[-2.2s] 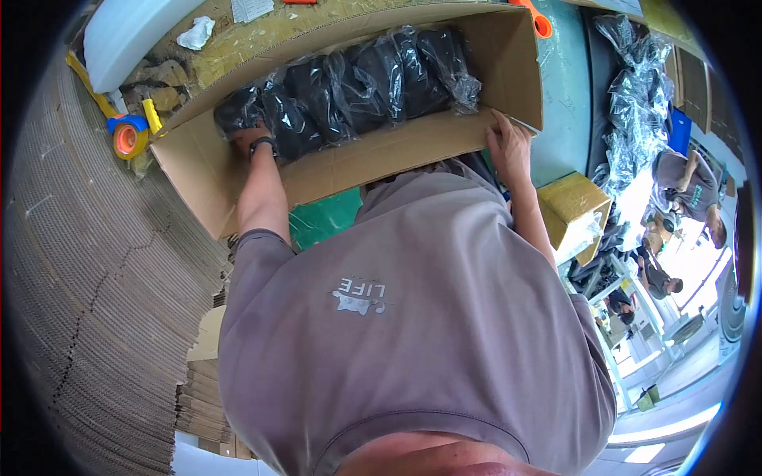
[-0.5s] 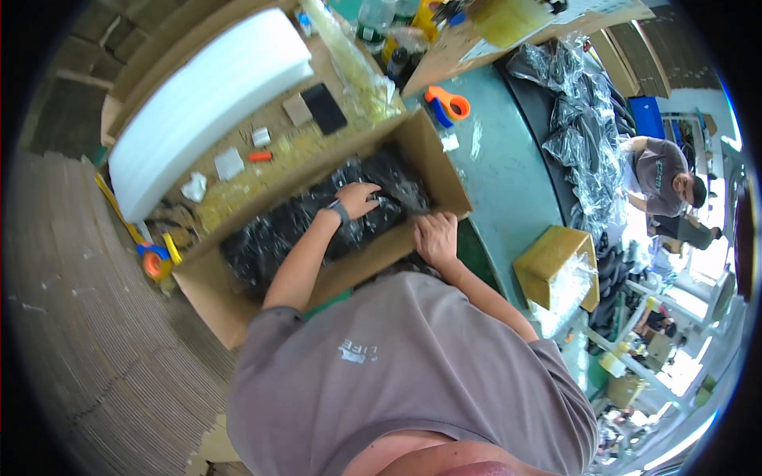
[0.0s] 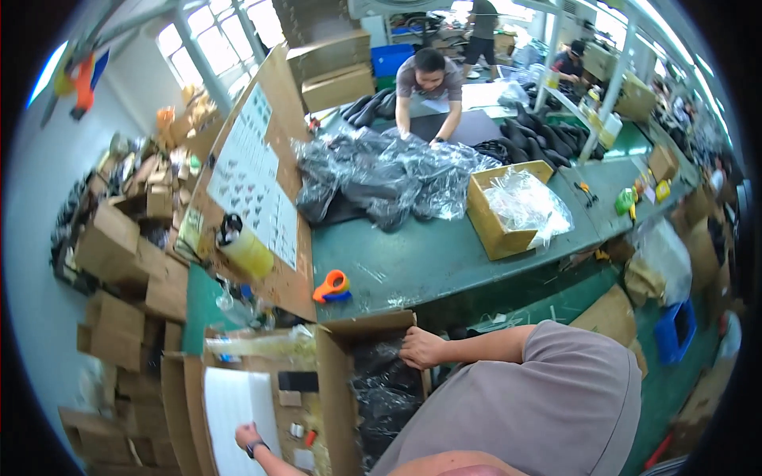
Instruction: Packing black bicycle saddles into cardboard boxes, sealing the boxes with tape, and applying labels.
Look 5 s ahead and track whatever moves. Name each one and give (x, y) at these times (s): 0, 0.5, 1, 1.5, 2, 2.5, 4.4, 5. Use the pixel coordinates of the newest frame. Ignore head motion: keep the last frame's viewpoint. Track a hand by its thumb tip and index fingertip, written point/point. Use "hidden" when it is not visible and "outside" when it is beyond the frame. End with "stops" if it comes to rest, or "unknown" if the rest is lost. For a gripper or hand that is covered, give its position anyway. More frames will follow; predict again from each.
white foam sheet: (238, 422) (272, 426) (379, 428) stops
bagged black saddle: hidden hidden (356, 215) (351, 219) (383, 260) (362, 370) outside outside
bagged black saddle: hidden hidden hidden (437, 210) (431, 219) (397, 254) outside outside
bagged black saddle: hidden hidden hidden hidden hidden hidden (377, 249) (371, 311)
bagged black saddle: hidden hidden hidden hidden hidden hidden (419, 178) (404, 198)
left hand: (253, 423)/(248, 426) (301, 422)/(302, 421) (405, 383)/(394, 377) (391, 277)/(380, 279) (394, 273)/(403, 269) (414, 382)/(394, 378) (389, 267)/(384, 272) (382, 330)/(394, 317)
right hand: (406, 359)/(413, 356) (408, 358)/(405, 356) (396, 249)/(391, 233) (363, 241)/(365, 235) (447, 207)/(445, 204) (435, 256)/(426, 264) (404, 246)/(400, 251) (432, 206)/(418, 187)

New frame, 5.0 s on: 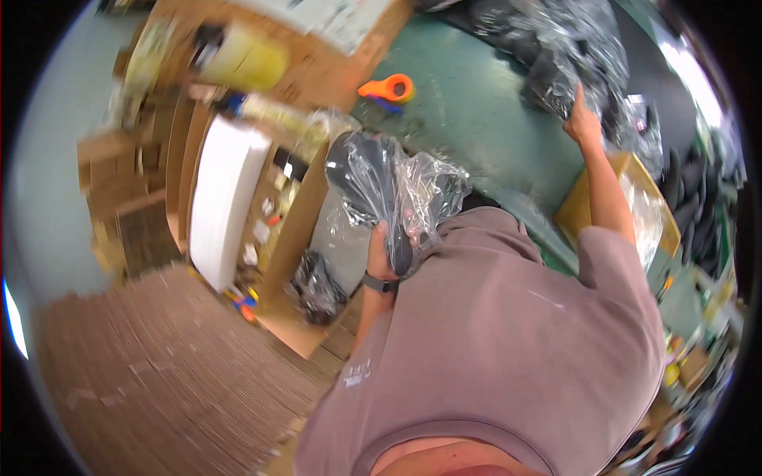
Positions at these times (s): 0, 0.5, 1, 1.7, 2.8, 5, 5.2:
bagged black saddle: (379, 196) (319, 262) (324, 276) (330, 264) stops
bagged black saddle: (555, 77) (389, 199) (345, 250) (342, 244) stops
bagged black saddle: hidden hidden hidden (537, 43) (493, 158) (357, 223) (357, 223)
bagged black saddle: hidden hidden hidden hidden hidden (607, 109) (592, 103)
left hand: (375, 220)/(403, 210) (310, 262)/(313, 257) (341, 276)/(342, 263) (398, 226)/(394, 197) (483, 150)/(503, 159) (377, 241)/(361, 225) (383, 239)/(366, 222)
right hand: (573, 118)/(581, 86) (428, 231)/(419, 193) (373, 255)/(375, 248) (547, 72)/(553, 64) (528, 181)/(514, 154) (579, 100)/(597, 83) (593, 100)/(608, 95)

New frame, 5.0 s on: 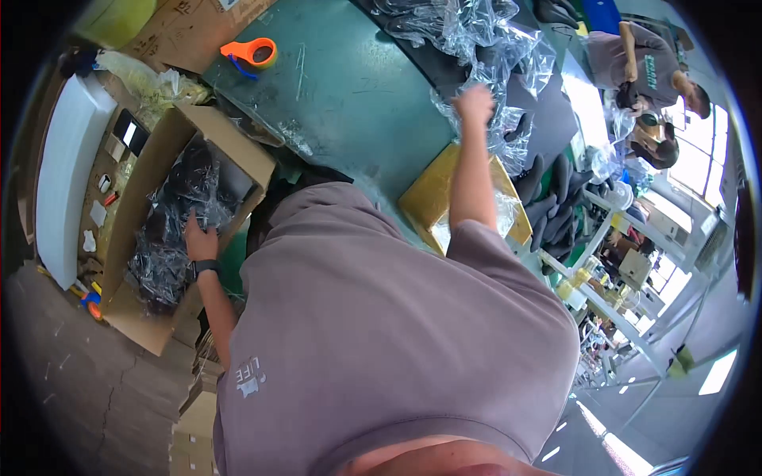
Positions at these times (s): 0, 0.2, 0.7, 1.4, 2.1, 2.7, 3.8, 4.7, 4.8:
long cardboard box: (185, 226) (185, 226) (185, 226) (185, 226) (185, 226) (185, 226) (158, 244) (170, 227) (165, 231)
bagged black saddle: (482, 119) (466, 105) (187, 219) (165, 240) (159, 246) (113, 297) (113, 297) hidden hidden
left hand: (211, 222)/(195, 205) (216, 222)/(199, 204) (235, 202)/(219, 182) (212, 255)/(200, 238) (203, 207)/(183, 190) (148, 235)/(136, 231) (165, 306)/(138, 285) (174, 249)/(153, 249) (175, 256)/(157, 254)
right hand: (451, 99)/(478, 87) (465, 99)/(485, 98) (349, 129)/(351, 76) (204, 151)/(205, 143) (229, 171)/(223, 139) (177, 129)/(177, 94) (209, 220)/(191, 179) (183, 214)/(170, 200) (188, 158)/(183, 140)

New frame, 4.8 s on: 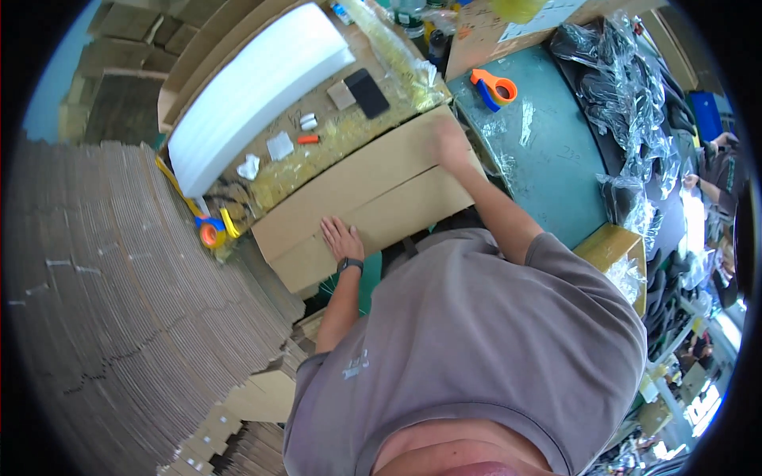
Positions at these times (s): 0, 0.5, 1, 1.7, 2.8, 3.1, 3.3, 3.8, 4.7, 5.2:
long cardboard box: (363, 196) (371, 190) (370, 206) (374, 234) (385, 205) (366, 219) (361, 229) stops
orange and blue tape dispenser: (493, 89) (504, 125) (436, 186) (340, 186) (500, 209) (488, 264) (470, 269) (283, 314) (274, 263) (456, 203)
left hand: (354, 226)/(334, 215) (338, 216)/(325, 202) (344, 217)/(321, 178) (355, 243)/(325, 211) (389, 263)/(372, 241) (381, 278)/(366, 265) (382, 283)/(381, 282) (270, 315)/(275, 297) (269, 237)/(281, 241) (366, 204)/(338, 204)
right hand: (429, 143)/(431, 125) (506, 139)/(512, 124) (447, 185)/(454, 172) (324, 184)/(336, 173) (493, 198)/(507, 171) (479, 253)/(486, 223) (462, 269)/(462, 243) (304, 322)/(281, 310) (288, 267)/(280, 257) (480, 213)/(458, 202)

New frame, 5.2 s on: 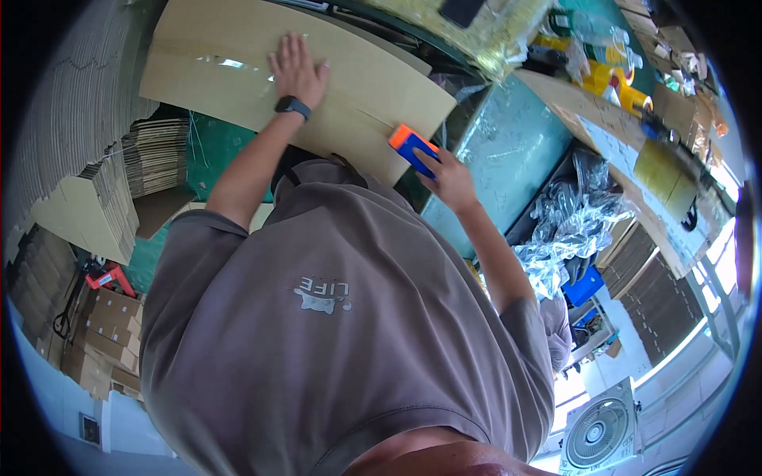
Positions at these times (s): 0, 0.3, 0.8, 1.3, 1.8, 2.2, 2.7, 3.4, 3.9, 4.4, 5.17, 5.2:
orange and blue tape dispenser: (414, 149) (436, 159) (484, 94) (525, 38) (509, 30) stops
small white label: outside outside outside outside outside outside (374, 135) (437, 191) (458, 193) (447, 194) (347, 132) (347, 133)
yellow label backing paper: hidden hidden hidden hidden hidden hidden hidden hidden (463, 200) (452, 201) (456, 138) (457, 132)
left hand: (327, 60)/(302, 34) (395, 99)/(378, 68) (398, 99)/(383, 69) (385, 86)/(388, 58) outside outside (372, 122)/(377, 119) (443, 187)/(448, 182) (440, 191)/(443, 188) (434, 193)/(436, 192) (338, 140)/(334, 133) (337, 142)/(333, 134)
right hand: (423, 175)/(417, 150) (445, 183)/(443, 162) (419, 150)/(426, 141) (503, 46)/(515, 29) (371, 185)/(389, 172) (359, 185)/(371, 178) (406, 142)/(394, 140) (450, 219)/(446, 213) (446, 225)/(442, 222) (430, 225)/(427, 225) (432, 142)/(446, 138) (430, 136)/(449, 132)

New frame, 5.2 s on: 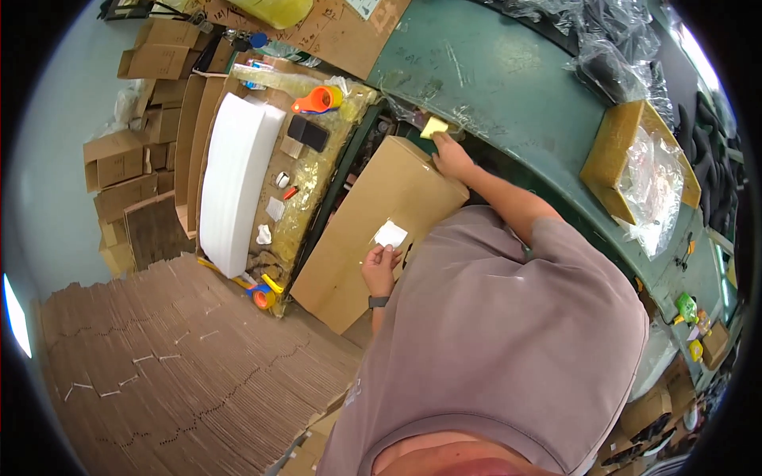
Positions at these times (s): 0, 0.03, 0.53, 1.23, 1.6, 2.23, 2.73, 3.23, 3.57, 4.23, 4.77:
long cardboard box: (371, 232) (371, 232) (371, 232) (371, 232) (339, 255) (335, 286) (409, 418) (486, 456) (491, 474) outside outside
small white label: (391, 234) (391, 235) (422, 188) hidden hidden hidden hidden hidden hidden hidden hidden
left hand: (389, 245)/(387, 245) (391, 246)/(388, 245) (414, 208)/(412, 201) (387, 270)/(375, 263) (322, 293)/(313, 304) (309, 312)/(327, 319) (393, 387)/(410, 380) (499, 423)/(508, 412) (535, 434)/(545, 421) (544, 456)/(552, 443) outside/(529, 469)
right hand: (437, 152)/(436, 137) (435, 150)/(433, 131) (429, 180)/(430, 193) (398, 124)/(409, 117) (405, 155)/(426, 149) (417, 151)/(441, 131) (239, 216)/(259, 214) (361, 455)/(361, 438) (399, 463)/(396, 450) outside/(425, 471) outside

